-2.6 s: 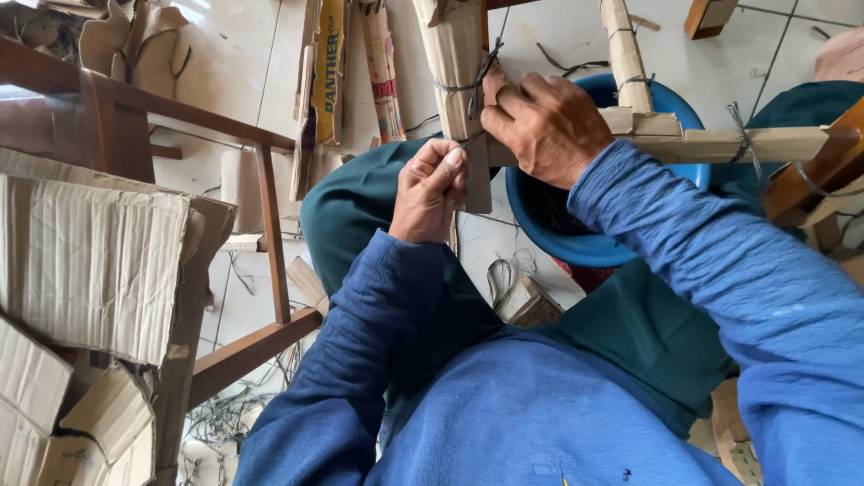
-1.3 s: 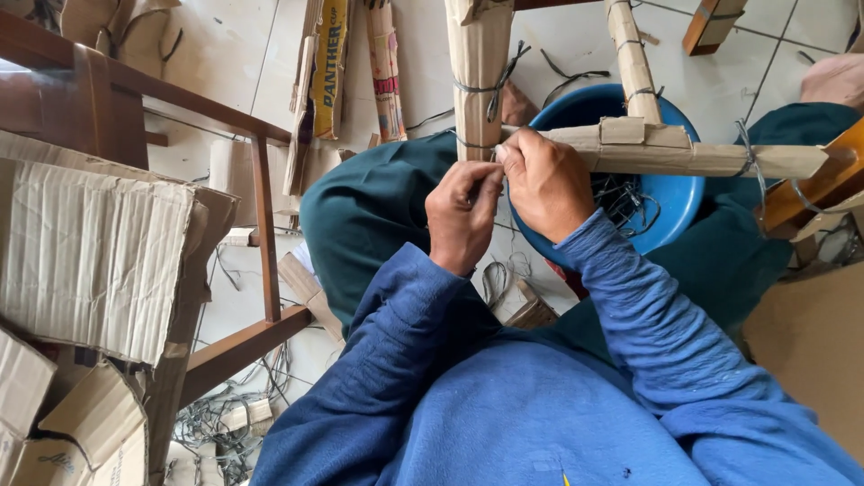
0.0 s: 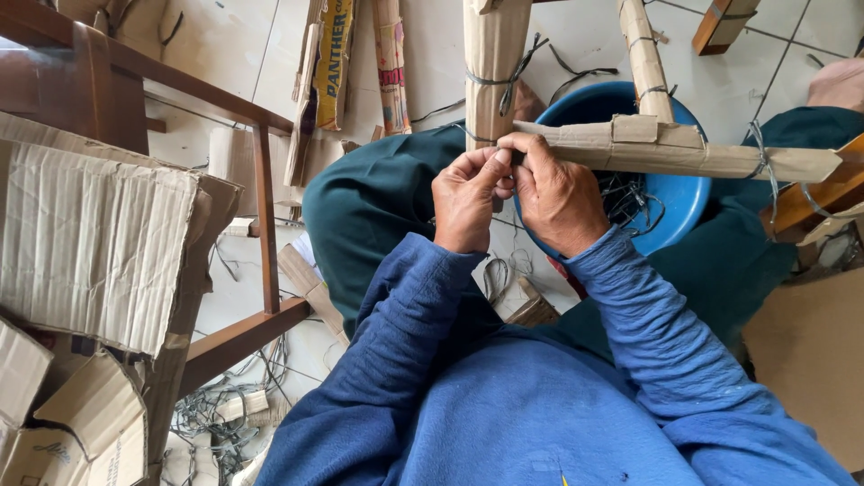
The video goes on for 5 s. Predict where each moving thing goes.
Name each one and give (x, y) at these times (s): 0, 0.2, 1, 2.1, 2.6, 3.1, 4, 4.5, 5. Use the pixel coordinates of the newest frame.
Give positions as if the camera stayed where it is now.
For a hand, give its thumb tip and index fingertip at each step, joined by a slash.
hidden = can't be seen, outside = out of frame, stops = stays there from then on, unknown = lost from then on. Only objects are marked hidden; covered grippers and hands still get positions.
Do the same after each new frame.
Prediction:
right hand: (517, 164)/(503, 141) (515, 160)/(512, 155) (523, 154)/(527, 155) (517, 146)/(509, 148) (512, 141)/(519, 135) (514, 145)/(514, 143) (520, 141)/(512, 143) (537, 135)/(522, 134) (515, 136)/(523, 136)

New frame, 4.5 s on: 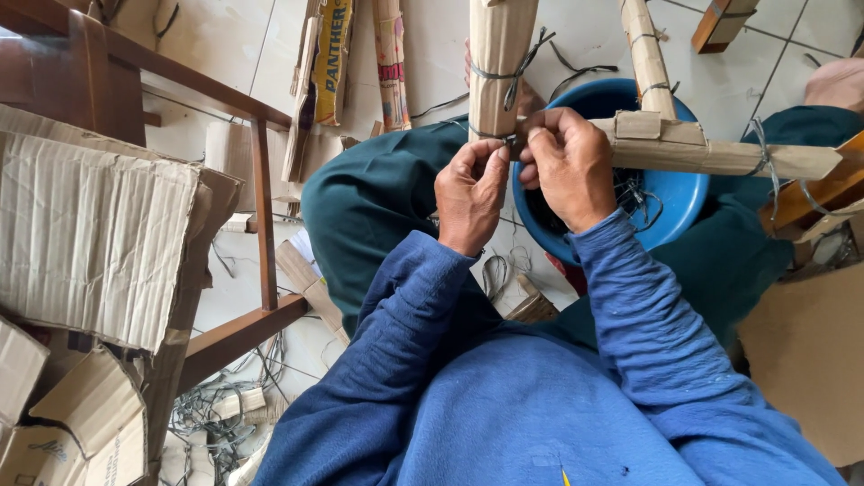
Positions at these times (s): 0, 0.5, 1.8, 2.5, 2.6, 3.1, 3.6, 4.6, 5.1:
left hand: (502, 149)/(502, 142) (503, 148)/(505, 143) (498, 153)/(495, 148) (503, 156)/(500, 151) (503, 156)/(501, 154) (500, 160)/(502, 164) (498, 163)/(502, 167) (496, 140)/(492, 133) (493, 134)/(490, 133)
right hand: (537, 131)/(522, 131) (515, 132)/(523, 133) (521, 123)/(519, 135) (514, 131)/(515, 139) (514, 129)/(515, 140) (520, 118)/(522, 129) (501, 147)/(499, 160) (503, 145)/(492, 155) (514, 149)/(503, 164)

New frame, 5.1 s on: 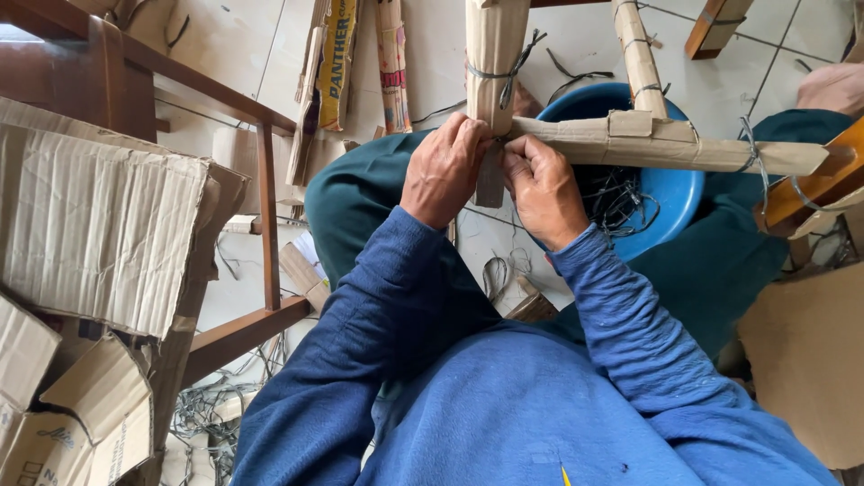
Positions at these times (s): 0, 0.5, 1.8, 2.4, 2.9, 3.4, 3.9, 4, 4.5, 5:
dark plastic tie string: (495, 139) (496, 140) (502, 138) (507, 138) (523, 134) stops
dark plastic tie string: hidden hidden hidden hidden hidden hidden hidden hidden (600, 189) (581, 223)
left hand: (490, 137)/(486, 136) (486, 141)/(485, 134) (493, 143)/(489, 152) (491, 142)/(500, 137) (505, 176)/(476, 136) (506, 182)/(476, 148) (491, 220)/(469, 210) (493, 219)/(473, 209) (526, 245)/(518, 237) (559, 230)/(561, 228)
right hand: (511, 152)/(500, 166) (511, 157)/(500, 172) (504, 165)/(496, 181) (489, 184)/(487, 190) (531, 241)/(527, 239) (600, 202)/(592, 191) (638, 184)/(652, 181) (609, 186)/(611, 187) (589, 191)/(591, 192) (607, 195)/(595, 205)

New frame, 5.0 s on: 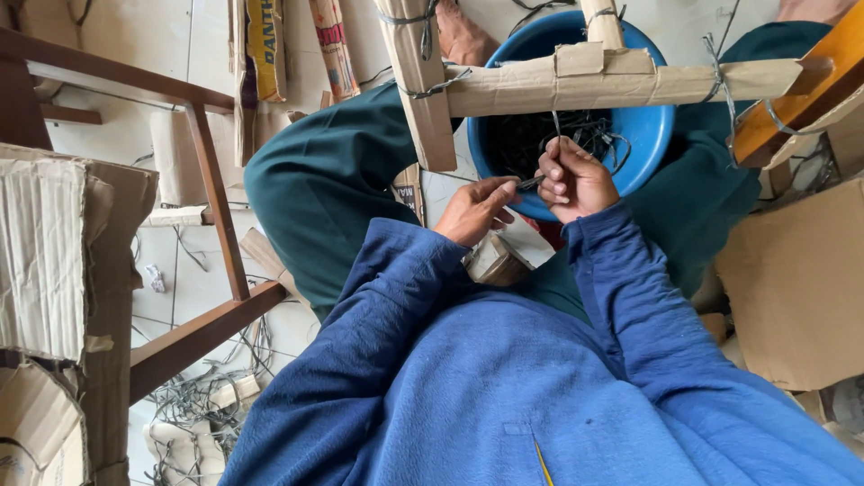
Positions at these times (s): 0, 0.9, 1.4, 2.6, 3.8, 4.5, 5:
dark plastic tie string: (537, 175) (545, 190) (475, 204) (455, 169) (419, 135) (441, 160) (435, 147)
left hand: (513, 186)/(517, 182) (510, 241)/(501, 243) (474, 212)/(474, 213) (421, 145)/(427, 152) (430, 150)/(439, 167) (439, 152)/(440, 154) (438, 142)/(437, 152)
right hand: (561, 141)/(551, 153) (584, 134)/(572, 141) (475, 209)/(468, 200) (481, 151)/(473, 172) (422, 135)/(426, 150) (449, 162)/(450, 173) (444, 149)/(434, 135)

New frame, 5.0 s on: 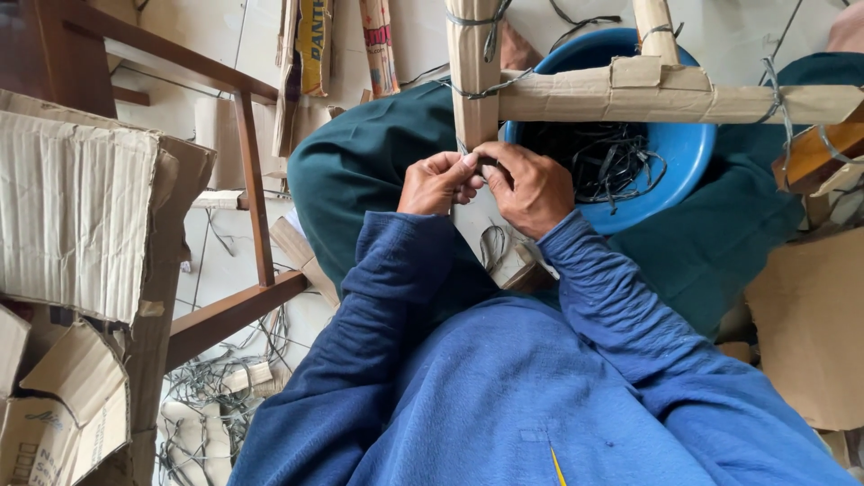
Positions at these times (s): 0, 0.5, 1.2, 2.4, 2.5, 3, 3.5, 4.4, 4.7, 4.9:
dark plastic tie string: (475, 161) (477, 159) (486, 161) (482, 151) (476, 150) (480, 157) (483, 154) (493, 156) stops
left hand: (477, 157)/(475, 165) (467, 154)/(463, 144) (485, 159)/(484, 162) (477, 156)/(472, 154) (475, 155)/(474, 154) (478, 163)/(474, 160) (461, 155)/(456, 155) (515, 182)/(514, 185) (510, 188)/(508, 186) (511, 190)/(510, 184)
right hand: (486, 164)/(477, 150) (491, 157)/(484, 160) (499, 166)/(495, 172) (502, 154)/(502, 144) (482, 150)/(494, 142) (486, 152)/(502, 150) (518, 150)/(516, 149) (516, 125)/(510, 158) (512, 151)/(510, 164) (512, 156)/(515, 167)

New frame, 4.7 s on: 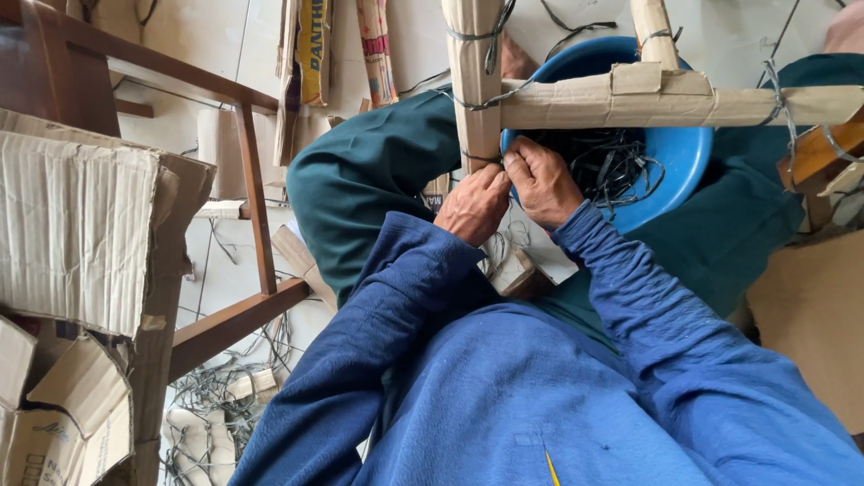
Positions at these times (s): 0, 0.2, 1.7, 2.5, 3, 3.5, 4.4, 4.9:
dark plastic tie string: hidden hidden hidden hidden hidden hidden (589, 196) (575, 209)
left hand: (507, 188)/(506, 186) (509, 189)/(508, 184) (493, 120)/(451, 74) outside unknown
right hand: (509, 150)/(507, 163) (509, 156)/(512, 167) (549, 185)/(543, 190) (546, 198)/(541, 201) (541, 203)/(535, 200) (555, 202)/(555, 207) (561, 226)/(568, 226) (574, 244)/(578, 251)

